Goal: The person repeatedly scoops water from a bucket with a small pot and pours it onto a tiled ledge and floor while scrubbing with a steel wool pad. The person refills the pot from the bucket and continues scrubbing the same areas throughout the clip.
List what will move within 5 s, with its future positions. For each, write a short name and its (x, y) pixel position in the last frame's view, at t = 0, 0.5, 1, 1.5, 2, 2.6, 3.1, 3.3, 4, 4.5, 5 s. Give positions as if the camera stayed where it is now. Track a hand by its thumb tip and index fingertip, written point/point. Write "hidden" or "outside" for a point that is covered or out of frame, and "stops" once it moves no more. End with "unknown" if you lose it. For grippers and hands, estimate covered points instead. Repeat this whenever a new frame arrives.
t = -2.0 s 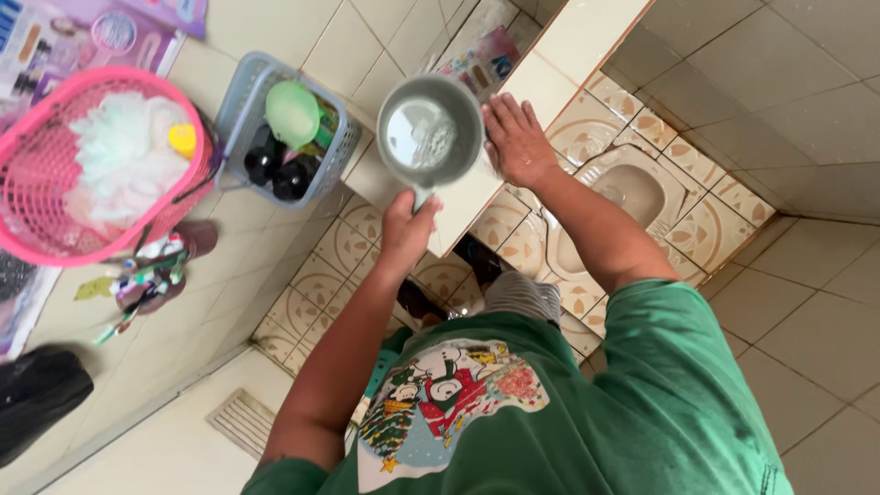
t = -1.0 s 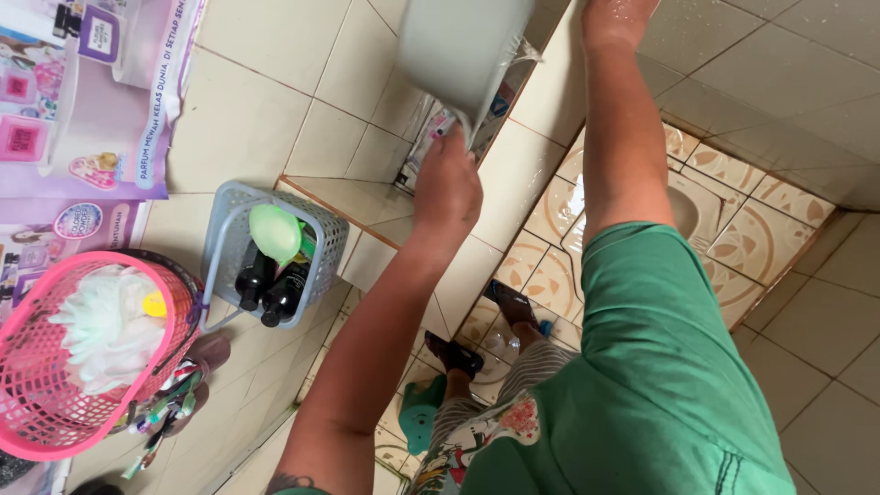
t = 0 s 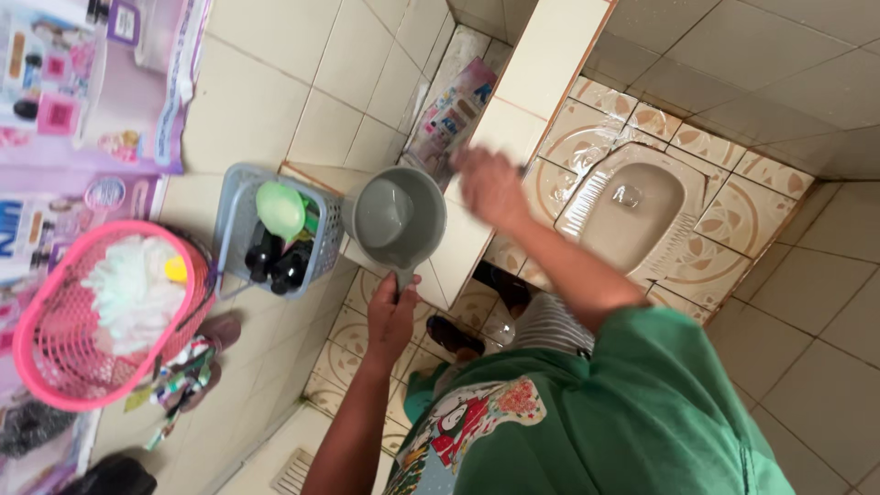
grey plastic water dipper: (397, 219) (369, 249) (372, 255) (373, 257) (370, 264) (423, 213) (506, 226) (540, 246) (590, 391) (580, 372) (585, 361)
dark steel wool pad: (484, 162) (444, 238) (437, 183) (448, 143) (483, 104) (448, 306) (455, 280) (480, 293) (491, 323) (514, 319) (505, 314)
left hand: (409, 286)/(413, 274) (390, 307)/(394, 294) (394, 314)/(395, 300) (392, 318)/(394, 305) (390, 323)/(391, 308) (433, 288)/(433, 269) (469, 294)/(470, 272) (489, 312)/(491, 285) (512, 330)/(517, 304) (524, 331)/(526, 306) (513, 322)/(515, 301)
right hand: (471, 176)/(464, 149) (440, 254)/(425, 232) (456, 188)/(440, 177) (454, 163)/(444, 138) (496, 115)/(488, 86) (442, 274)/(427, 267) (470, 275)/(465, 271) (503, 291)/(502, 288) (571, 388)/(567, 391) (569, 372)/(567, 379) (569, 364)/(565, 365)

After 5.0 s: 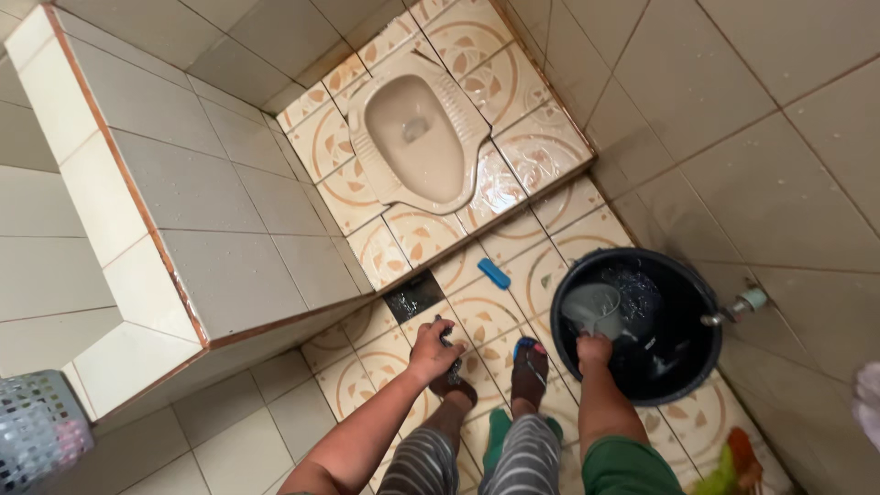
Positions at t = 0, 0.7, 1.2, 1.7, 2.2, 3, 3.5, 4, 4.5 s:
grey plastic water dipper: (593, 311) (528, 360) (265, 444) (200, 423) (180, 390) (187, 293) (163, 273) (137, 291) (87, 266)
dark steel wool pad: (448, 351) (435, 429) outside (281, 437) (235, 422) (270, 243) (216, 221) (205, 248) (181, 226)
left hand: (462, 352)/(450, 329) (443, 401)/(444, 390) (287, 472)/(345, 472) (246, 429)/(267, 431) (217, 405)/(238, 403) (217, 310)/(238, 307) (202, 296)/(214, 297) (176, 318)/(189, 321) (136, 293)/(133, 297)
right hand: (579, 329)/(578, 332) (549, 436)/(538, 432) outside/(329, 492) (274, 468)/(276, 456) (225, 418)/(235, 434) (263, 235)/(272, 242) (209, 216)/(214, 224) (199, 253)/(208, 253) (170, 229)/(173, 210)

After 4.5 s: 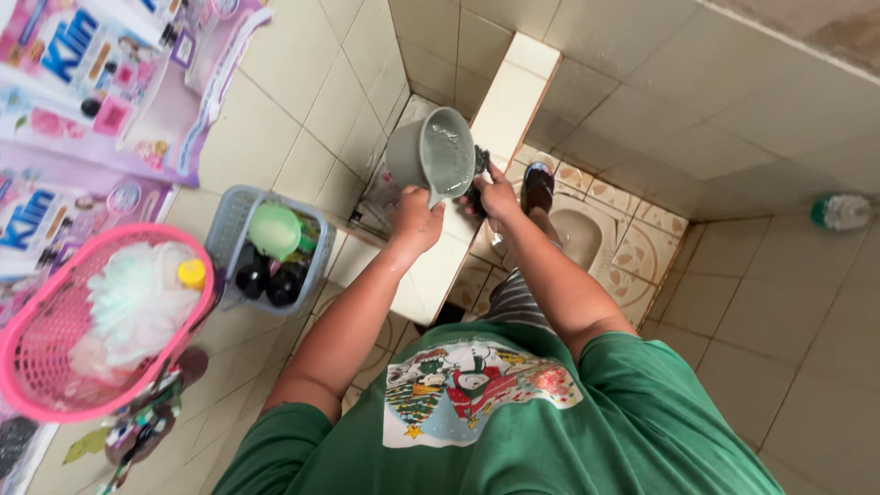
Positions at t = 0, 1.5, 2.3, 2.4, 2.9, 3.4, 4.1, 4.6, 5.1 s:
grey plastic water dipper: (433, 154) (352, 67) (408, 131) (416, 133) (424, 145) (477, 86) (429, 194) (413, 258) (424, 249)
dark steel wool pad: (477, 179) (360, 14) (479, 62) (471, 116) (478, 124) (539, 52) (501, 117) (488, 157) (539, 159)
left hand: (442, 205)/(429, 200) (380, 99)/(386, 112) (427, 168)/(429, 173) (432, 174)/(434, 178) (440, 192)/(435, 188) (490, 144)/(481, 138) (432, 244)/(436, 244) (416, 309)/(420, 308) (425, 305)/(429, 302)
right hand: (477, 177)/(478, 161) (346, 34)/(351, 40) (487, 96)/(480, 71) (487, 142)/(476, 121) (485, 152)/(488, 121) (529, 85)/(547, 58) (500, 154)/(510, 123) (489, 194)/(491, 169) (552, 178)/(550, 171)

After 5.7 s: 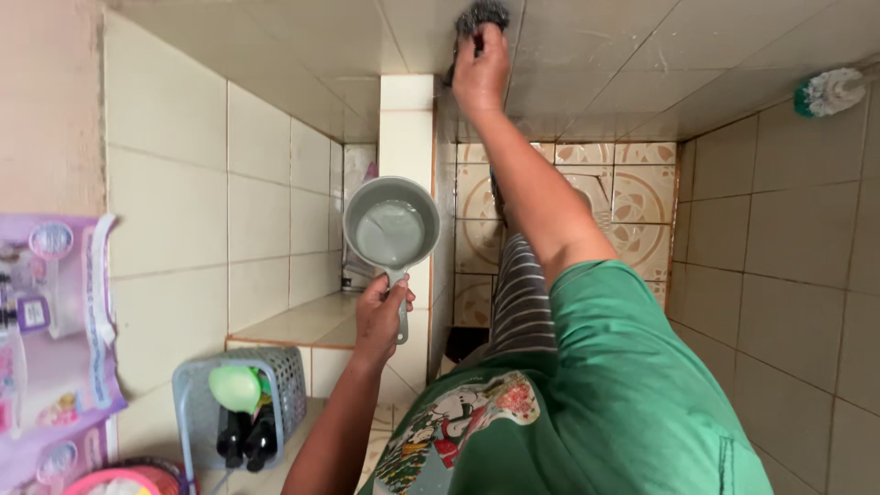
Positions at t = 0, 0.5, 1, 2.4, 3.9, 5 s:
grey plastic water dipper: (392, 226) (387, 203) (378, 203) (546, 156) (387, 266) (355, 284)
dark steel wool pad: (480, 22) (522, 31) (521, 84) (425, 321) (439, 305) (486, 89)
left hand: (403, 282)/(409, 278) (400, 259)/(406, 255) (390, 262)/(397, 256) (441, 321)/(426, 307) (391, 302)/(422, 291) (390, 296)/(402, 279)
right hand: (477, 34)/(487, 23) (512, 55)/(517, 40) (517, 90)/(512, 90) (550, 194)/(550, 197) (424, 320)/(430, 325) (488, 122)/(468, 98)

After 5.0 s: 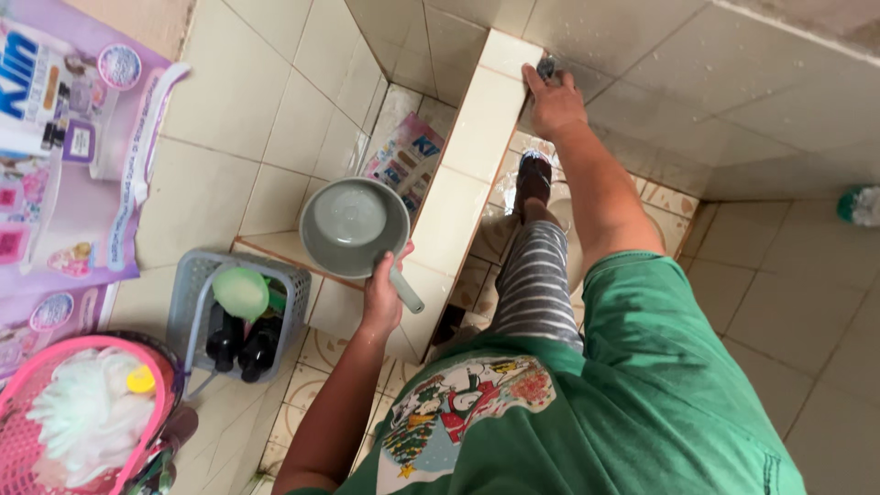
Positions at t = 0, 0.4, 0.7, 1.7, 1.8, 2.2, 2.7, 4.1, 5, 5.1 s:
grey plastic water dipper: (355, 230) (352, 218) (355, 228) (362, 283) (361, 287) (357, 288) (362, 275) (364, 313) (340, 370) (339, 369)
dark steel wool pad: (547, 67) (475, 127) (462, 79) (443, 171) (475, 134) (412, 249) (440, 268) (385, 251) (406, 258) (388, 309)
left hand: (389, 253)/(404, 239) (385, 245)/(400, 232) (387, 251)/(400, 237) (385, 321)/(388, 304) (384, 323)/(388, 306) (381, 322)/(392, 309) (383, 313)/(396, 302) (367, 352)/(379, 371) (354, 404)/(367, 422) (355, 405)/(368, 422)
right hand: (537, 103)/(525, 70) (486, 154)/(469, 130) (460, 120)/(454, 94) (444, 211)/(438, 182) (462, 177)/(460, 149) (422, 271)/(409, 259) (411, 306)/(401, 283) (387, 282)/(367, 244) (418, 290)/(407, 266) (410, 325)/(388, 305)

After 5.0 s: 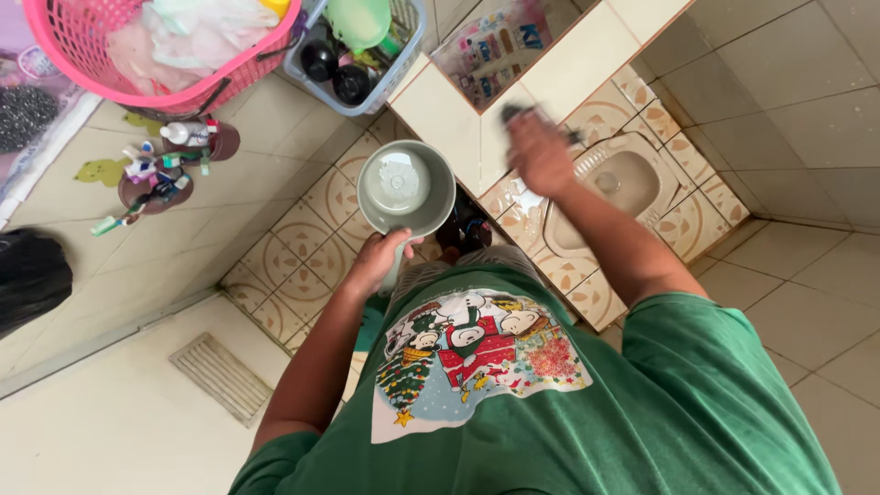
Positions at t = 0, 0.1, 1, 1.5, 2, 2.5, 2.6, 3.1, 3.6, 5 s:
grey plastic water dipper: (406, 191) (407, 188) (394, 199) (446, 124) (526, 81) (628, 259) (620, 275) (577, 351) (564, 362) (574, 294)
dark steel wool pad: (520, 118) (473, 160) (497, 113) (488, 214) (540, 172) (560, 290) (554, 290) (532, 290) (556, 304) (493, 296)
left hand: (405, 229)/(407, 252) (407, 230)/(410, 252) (402, 236)/(410, 256) (461, 174)/(471, 166) (519, 145)/(523, 168) (586, 287)/(564, 282) (580, 307)/(552, 295) (532, 304)/(541, 290) (557, 309)/(560, 298) (527, 289)/(510, 291)
right hand: (513, 157)/(515, 127) (486, 186)/(476, 156) (504, 150)/(488, 128) (495, 165)/(499, 147) (510, 202)/(535, 176) (528, 288)/(554, 290) (536, 299)/(547, 296) (551, 352)/(548, 346) (561, 358)/(549, 359) (528, 346)/(526, 326)

